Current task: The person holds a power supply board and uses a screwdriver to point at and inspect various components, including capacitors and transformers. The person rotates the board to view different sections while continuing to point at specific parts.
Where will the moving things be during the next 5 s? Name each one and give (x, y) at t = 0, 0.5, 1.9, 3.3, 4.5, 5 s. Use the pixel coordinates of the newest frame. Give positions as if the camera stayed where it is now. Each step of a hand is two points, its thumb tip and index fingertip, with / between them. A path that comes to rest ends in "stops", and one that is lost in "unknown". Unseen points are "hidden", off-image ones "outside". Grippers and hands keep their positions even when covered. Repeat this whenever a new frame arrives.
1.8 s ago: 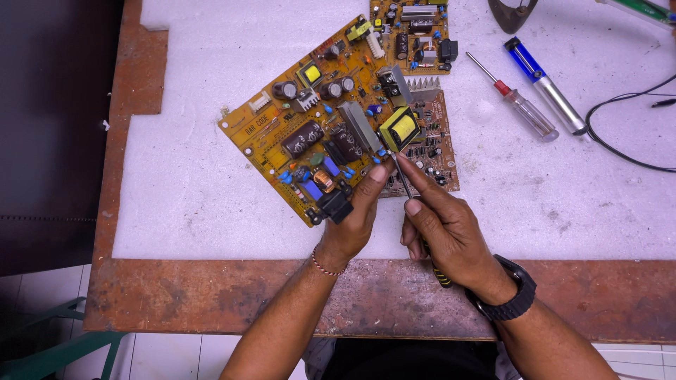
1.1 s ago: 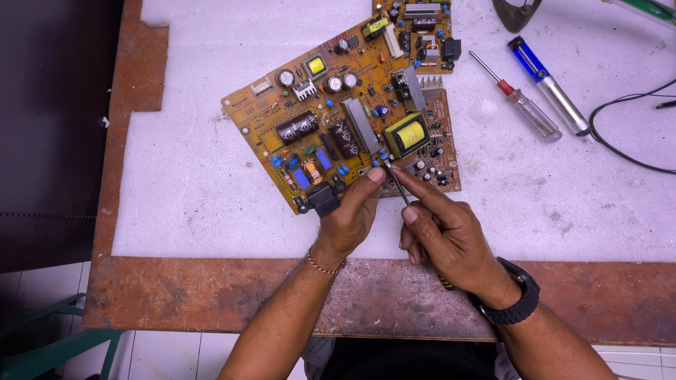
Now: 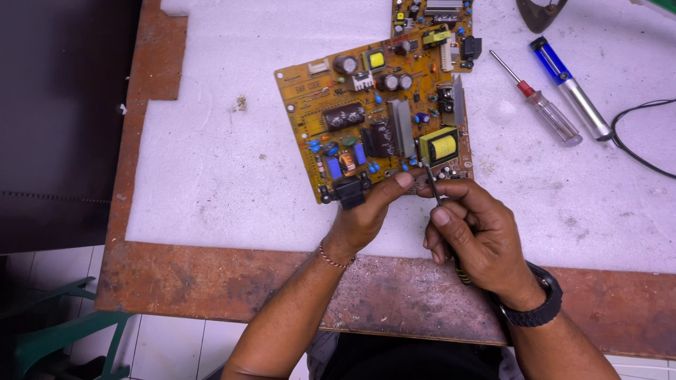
large yellow-brown power supply board: (372, 116) (384, 119) (412, 169) (435, 138) (404, 133) (400, 131)
screwdriver with yellow and black handle: (446, 222) (440, 227) (503, 191) (502, 192) (509, 154) (482, 153)
left hand: (409, 184)/(404, 150) (418, 182)/(417, 159) (373, 180)/(372, 180) (367, 163)/(374, 125) (340, 141)/(352, 129) (339, 134)/(348, 125)
right hand: (441, 215)/(423, 193) (435, 219)/(415, 202) (493, 182)/(472, 158) (515, 182)/(474, 171) (491, 173)/(508, 127) (479, 185)/(496, 164)

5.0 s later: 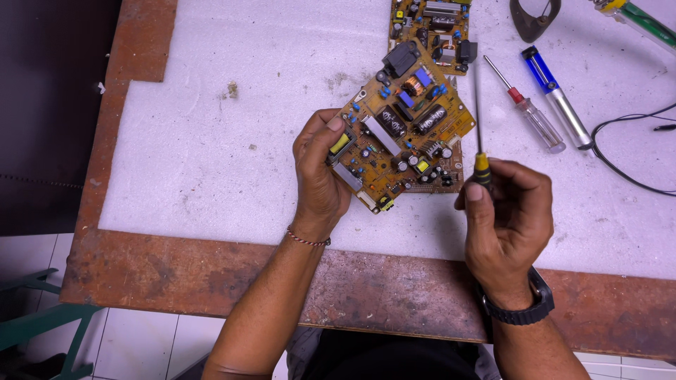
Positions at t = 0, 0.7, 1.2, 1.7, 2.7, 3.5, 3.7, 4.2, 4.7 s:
large yellow-brown power supply board: (401, 127) (383, 121) (387, 125) (384, 125) (386, 131) (380, 133) stops
screwdriver with yellow and black handle: (481, 153) (407, 185) (402, 184) (394, 187) (398, 181) (393, 187) stops
left hand: (340, 126)/(349, 118) (305, 115)/(335, 92) (311, 112)/(343, 90) (306, 112)/(335, 97) (305, 109)/(333, 103) (306, 119)/(336, 108) (306, 117)/(334, 108) stops
right hand: (476, 185)/(494, 164) (417, 201)/(402, 188) (413, 200)/(399, 185) (407, 202)/(391, 185) (404, 201)/(398, 183) (398, 203)/(388, 186) stops

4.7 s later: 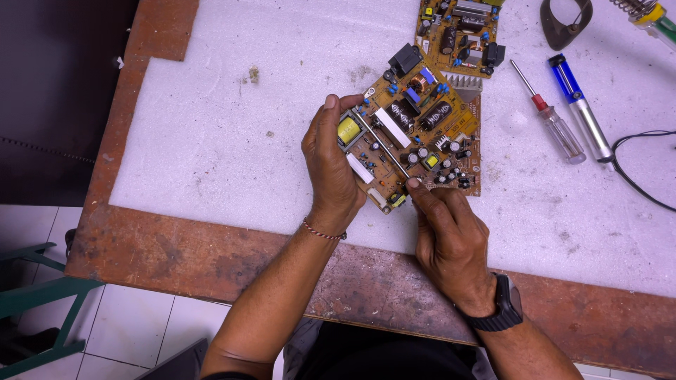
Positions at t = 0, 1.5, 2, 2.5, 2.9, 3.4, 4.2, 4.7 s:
right hand: (421, 201)/(408, 181) (423, 203)/(410, 184) (411, 207)/(403, 183) (409, 207)/(401, 183) (417, 204)/(408, 183) (418, 204)/(407, 183) (415, 213)/(410, 188) (414, 213)/(410, 188)

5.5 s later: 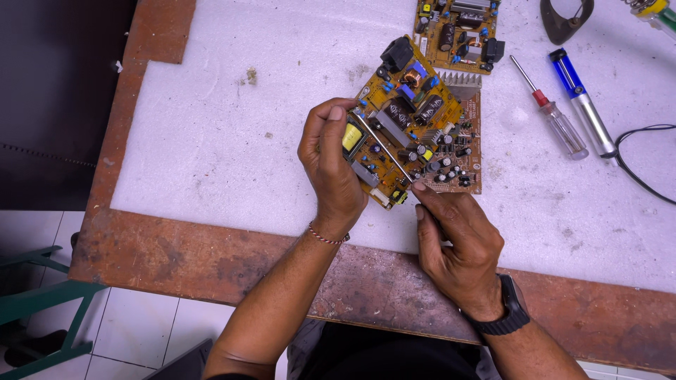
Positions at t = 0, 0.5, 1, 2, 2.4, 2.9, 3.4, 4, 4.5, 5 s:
large yellow-brown power supply board: (401, 120) (399, 118) (399, 119) (418, 123) (413, 96) (363, 79) (355, 68) (357, 70) (367, 75) (370, 77)
screwdriver with yellow and black handle: (416, 186) (418, 185) (417, 186) (477, 163) (463, 162) (427, 192) (429, 198) stops
left hand: (338, 116)/(354, 106) (338, 113)/(353, 107) (338, 113)/(352, 108) (347, 113)/(358, 96) (379, 146)/(383, 92) (331, 95)/(347, 67) (331, 101)/(331, 75) (335, 104)/(338, 91) (343, 106)/(346, 80) (337, 101)/(350, 82)
right hand: (423, 205)/(414, 185) (425, 205)/(415, 183) (422, 206)/(411, 184) (489, 196)/(486, 163) (474, 188)/(476, 158) (441, 209)/(433, 188) (447, 216)/(436, 197) (446, 213)/(435, 197) (439, 212)/(429, 196) (445, 213)/(433, 205)

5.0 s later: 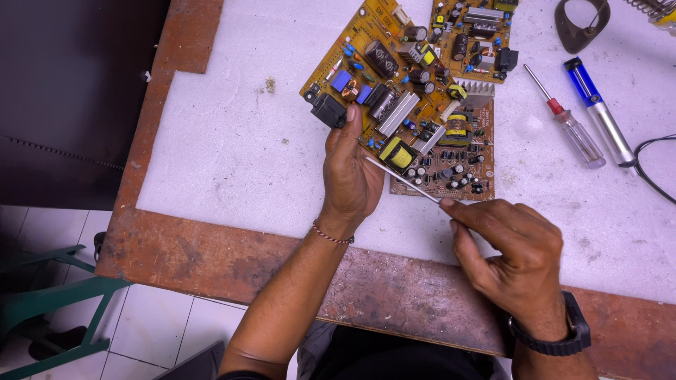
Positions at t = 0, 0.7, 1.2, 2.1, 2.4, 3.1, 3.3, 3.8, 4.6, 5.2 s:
large yellow-brown power supply board: (386, 87) (386, 84) (408, 91) (392, 90) (392, 88) (400, 89) (401, 90) (405, 90) (382, 81) (373, 82)
screwdriver with yellow and black handle: (443, 204) (450, 195) (467, 201) (461, 202) (459, 203) (469, 204) (464, 205) (465, 205) (436, 206) (409, 215)
left hand: (353, 109)/(366, 91) (364, 116)/(369, 95) (391, 123)/(401, 104) (368, 114)/(374, 96) (364, 117)/(368, 93) (353, 114)/(364, 89) (356, 115)/(365, 89) (362, 117)/(369, 91) (350, 110)/(352, 81) (341, 114)/(340, 90)
right hand: (458, 218)/(446, 211) (464, 211)/(453, 195) (475, 218)/(469, 204) (470, 220)/(467, 205) (470, 219)/(464, 203) (479, 218)/(475, 198) (475, 219)/(471, 201) (474, 221)/(468, 207) (435, 228)/(439, 200) (412, 236)/(399, 196)

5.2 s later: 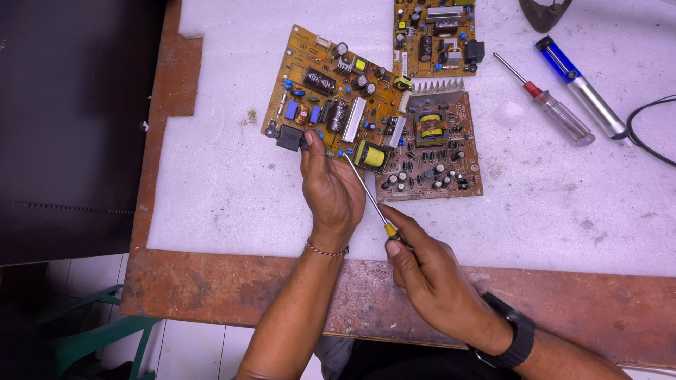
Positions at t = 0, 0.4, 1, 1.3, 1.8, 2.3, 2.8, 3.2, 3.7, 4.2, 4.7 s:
large yellow-brown power supply board: (336, 101) (336, 103) (348, 101) (354, 102) (364, 105) (368, 109) (359, 102) (354, 99) (361, 103) (369, 105) (371, 107)
screwdriver with yellow and black handle: (387, 224) (384, 228) (411, 199) (419, 192) (428, 193) (431, 194) (430, 193) (426, 194) (434, 195) (434, 195) (436, 200)
left hand: (309, 137)/(308, 114) (306, 137)/(309, 118) (320, 136)/(325, 110) (325, 136)/(329, 114) (333, 134)/(341, 114) (328, 132)/(342, 110) (337, 141)/(338, 114) (331, 138)/(331, 112) (337, 138)/(335, 113) (343, 139)/(346, 115) (342, 136)/(351, 116)
right hand: (391, 245)/(377, 206) (394, 246)/(372, 213) (431, 230)/(410, 191) (444, 212)/(418, 186) (448, 211)/(425, 191) (470, 200)/(429, 194) (466, 212)/(426, 187) (447, 213)/(425, 187) (460, 210)/(435, 190) (458, 209)/(434, 191) (449, 215)/(433, 192)

